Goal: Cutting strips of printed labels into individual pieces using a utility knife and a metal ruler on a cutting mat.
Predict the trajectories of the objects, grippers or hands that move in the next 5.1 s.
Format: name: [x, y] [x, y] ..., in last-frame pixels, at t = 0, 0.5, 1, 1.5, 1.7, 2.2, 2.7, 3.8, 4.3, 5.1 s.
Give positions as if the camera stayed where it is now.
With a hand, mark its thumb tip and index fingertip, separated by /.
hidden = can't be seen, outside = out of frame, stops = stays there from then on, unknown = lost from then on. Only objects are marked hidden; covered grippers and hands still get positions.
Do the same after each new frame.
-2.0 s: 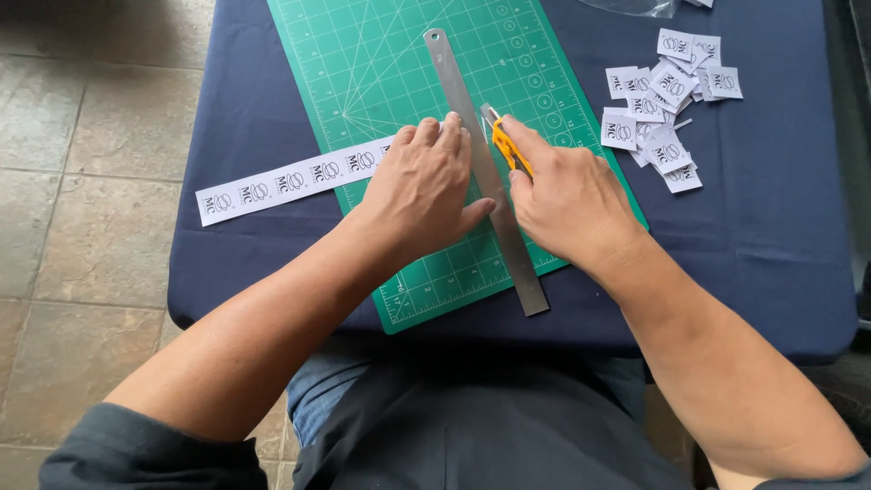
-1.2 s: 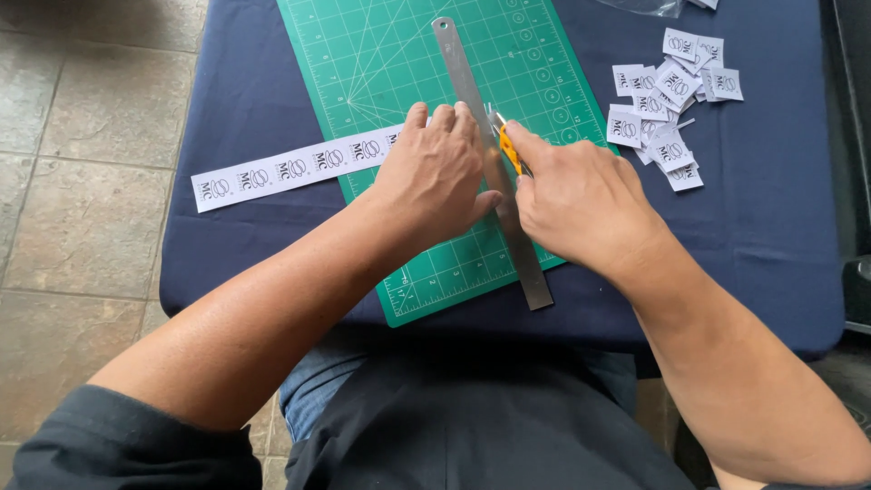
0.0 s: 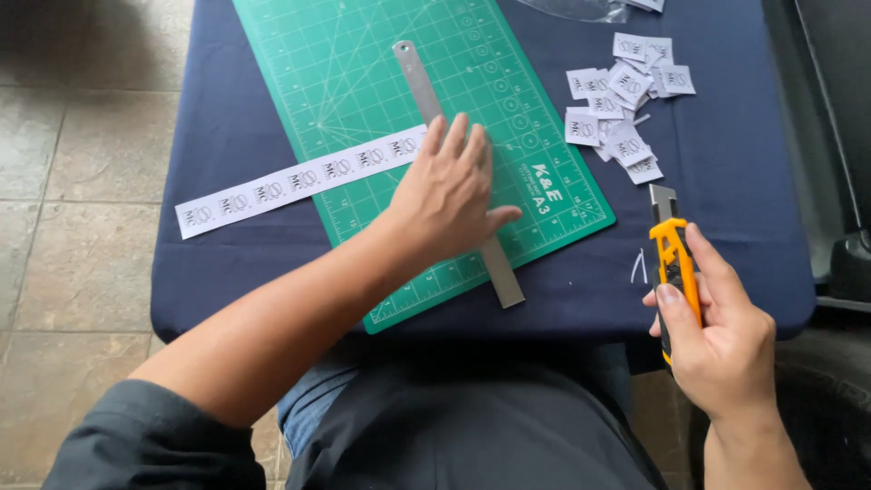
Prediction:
yellow utility knife: [674, 269] [743, 296] [540, 292] [493, 291] [488, 297] [493, 302] [495, 300] [496, 298] [496, 296] [462, 149]
strip of printed labels: [308, 178] [308, 178] [313, 177] [339, 169] [340, 167] [338, 168] [336, 168] [334, 171] stops
left hand: [526, 214]/[485, 135] [651, 306]/[678, 244] [423, 216]/[392, 149] [444, 211]/[408, 140] [446, 206]/[407, 137] [453, 205]/[415, 134] [453, 205]/[419, 134] [453, 202]/[395, 123] [454, 204]/[419, 133] [457, 203]/[419, 131]
right hand: [670, 290]/[692, 230] [728, 307]/[780, 256] [517, 312]/[539, 270] [500, 308]/[504, 266] [502, 306]/[497, 268] [503, 312]/[501, 269] [509, 310]/[504, 267] [511, 308]/[505, 263] [508, 309]/[504, 264] [476, 177]/[462, 127]

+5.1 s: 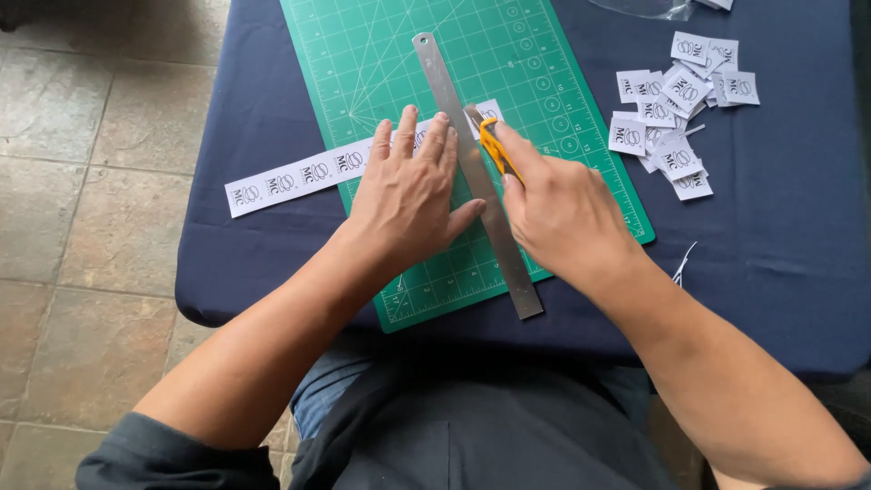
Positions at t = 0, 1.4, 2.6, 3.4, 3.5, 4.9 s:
yellow utility knife: [497, 150] [522, 178] [479, 312] [480, 312] [480, 312] [452, 161]
metal ruler: [478, 176] [478, 176] [444, 176] [445, 176] [445, 176] [445, 185]
strip of printed labels: [362, 159] [362, 159] [354, 159] [355, 159] [355, 159] [322, 170]
left hand: [486, 205]/[453, 126] [484, 207]/[451, 127] [455, 209]/[424, 132] stops
right hand: [509, 180]/[499, 126] [531, 211]/[542, 151] [488, 324]/[492, 284] [487, 326]/[494, 282] [486, 326]/[493, 282] [473, 190]/[454, 138]

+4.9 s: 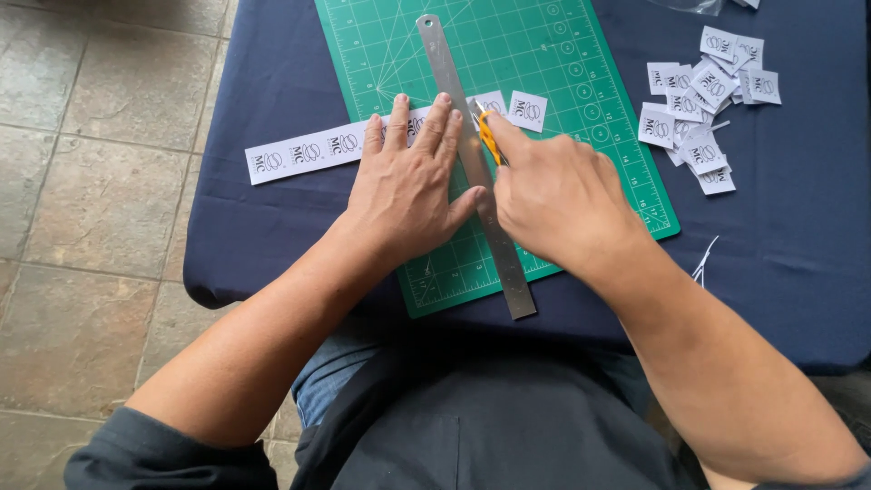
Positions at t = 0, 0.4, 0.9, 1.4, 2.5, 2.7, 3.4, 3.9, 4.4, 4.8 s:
yellow utility knife: [491, 142] [503, 171] [517, 295] [493, 311] [495, 309] [495, 309] [514, 271] [480, 145] [476, 138] [470, 141]
metal ruler: [476, 167] [476, 167] [478, 168] [465, 167] [457, 166] stops
square white label: [489, 108] [489, 108] [504, 114] [512, 114] stops
left hand: [485, 192]/[457, 111] [487, 191]/[458, 112] [456, 205]/[421, 120] [468, 194]/[447, 121] [461, 190]/[437, 119] [461, 190]/[437, 118] [463, 189]/[439, 117] [463, 194]/[434, 123] stops
right hand: [514, 172]/[493, 118] [520, 211]/[507, 149] [510, 320]/[529, 266] [496, 324]/[506, 272] [494, 322]/[499, 270] [494, 322]/[500, 270] [512, 297]/[509, 259] [492, 180]/[482, 125] [486, 172]/[477, 119] [477, 173]/[472, 124]

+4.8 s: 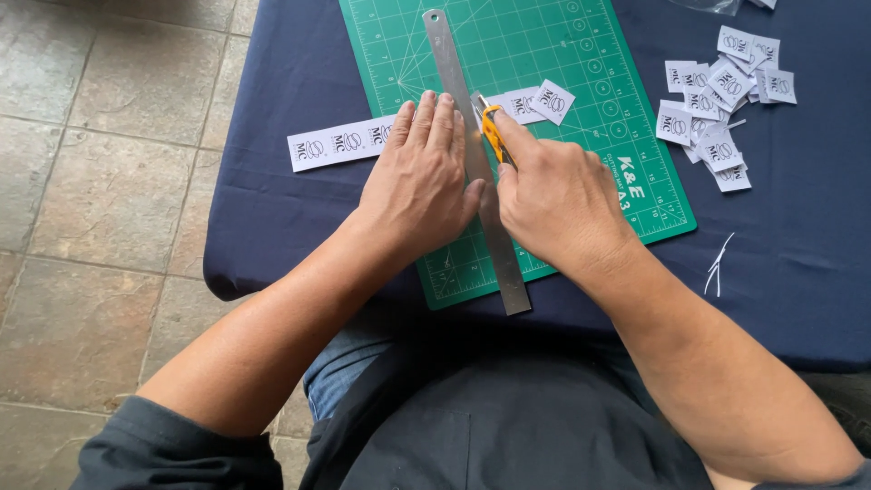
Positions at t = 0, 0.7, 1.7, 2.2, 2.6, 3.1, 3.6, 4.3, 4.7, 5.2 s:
yellow utility knife: [494, 135] [504, 172] [503, 310] [505, 311] [505, 311] [518, 188] [488, 151] [489, 173] [528, 190] [652, 204]
strip of printed labels: [395, 135] [395, 135] [405, 142] [410, 144] [417, 143] [404, 147] stops
square white label: [551, 102] [551, 102] [551, 102] [551, 102] [551, 102] [551, 102] [551, 102] [551, 102] [551, 102] [629, 100]
square white label: [525, 105] [525, 105] [525, 105] [525, 105] [525, 105] [525, 105] [525, 105] [525, 105] [525, 105] [610, 110]
square white label: hidden [512, 116] [512, 116] [512, 116] [512, 116] [512, 116] [512, 116] [512, 116] [512, 116] [584, 116]
square white label: hidden hidden hidden hidden hidden hidden hidden [480, 123] [480, 123] [553, 125]
left hand: [482, 189]/[455, 117] [487, 182]/[459, 108] [475, 211]/[444, 125] [473, 212]/[442, 126] [473, 212]/[444, 126] [475, 209]/[446, 125] [476, 210]/[445, 125] [476, 209]/[445, 123] [474, 212]/[446, 124] [569, 206]/[546, 118]
right hand: [501, 166]/[496, 118] [525, 213]/[508, 155] [502, 320]/[509, 272] [501, 320]/[508, 274] [500, 320]/[509, 272] [528, 224]/[526, 180] [503, 190]/[492, 130] [507, 218]/[497, 157] [539, 230]/[546, 182] [641, 242]/[661, 217]

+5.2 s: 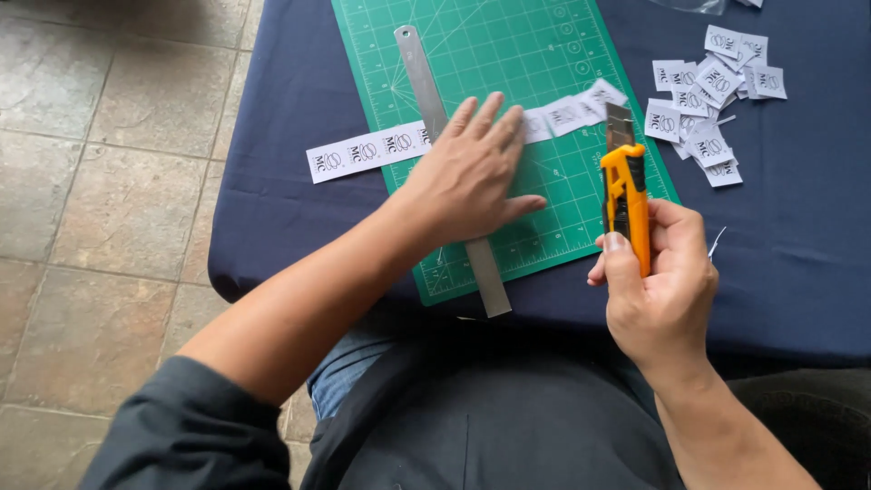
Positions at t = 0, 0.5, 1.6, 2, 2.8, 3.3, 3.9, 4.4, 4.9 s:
yellow utility knife: [625, 197] [529, 290] [482, 300] [480, 303] [481, 299] [512, 182] [472, 151] [464, 145] [467, 160]
strip of printed labels: [376, 150] [378, 150] [420, 134] [419, 134] [418, 134] [402, 138] stops
square white label: [604, 99] [625, 100] stops
square white label: [585, 109] [608, 109] stops
square white label: [563, 116] [585, 116] stops
square white label: [533, 125] [551, 126] stops
left hand: [550, 203]/[527, 119] [431, 206]/[403, 137] [465, 191]/[439, 119] [456, 188]/[435, 120] stops
right hand: [615, 235]/[635, 210] [510, 308]/[530, 275] [495, 311]/[498, 263] [489, 312]/[493, 264] [488, 309]/[493, 262] [517, 223]/[526, 156] [483, 187]/[473, 128] [483, 182]/[464, 130] [484, 201]/[468, 142]

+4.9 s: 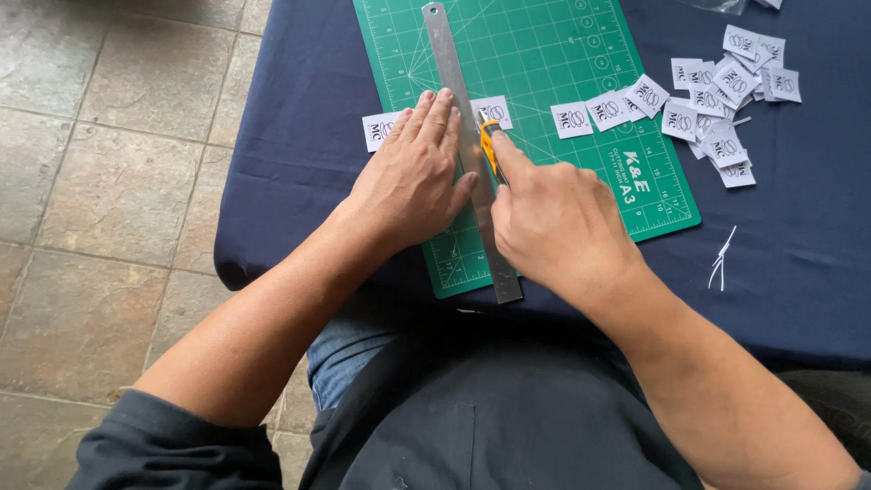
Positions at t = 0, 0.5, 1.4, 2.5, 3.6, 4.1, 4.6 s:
yellow utility knife: [493, 150] [536, 171] [509, 294] stops
strip of printed labels: [418, 125] [418, 125] [438, 132] [465, 126] stops
left hand: [480, 176]/[459, 108] [480, 178]/[459, 106] [461, 208]/[434, 125] [480, 199]/[457, 127] [477, 199]/[456, 127] [478, 200]/[453, 112] [477, 199]/[456, 124]
right hand: [509, 192]/[493, 131] [544, 212]/[550, 144] [498, 311]/[526, 270] [511, 305]/[520, 260] stops

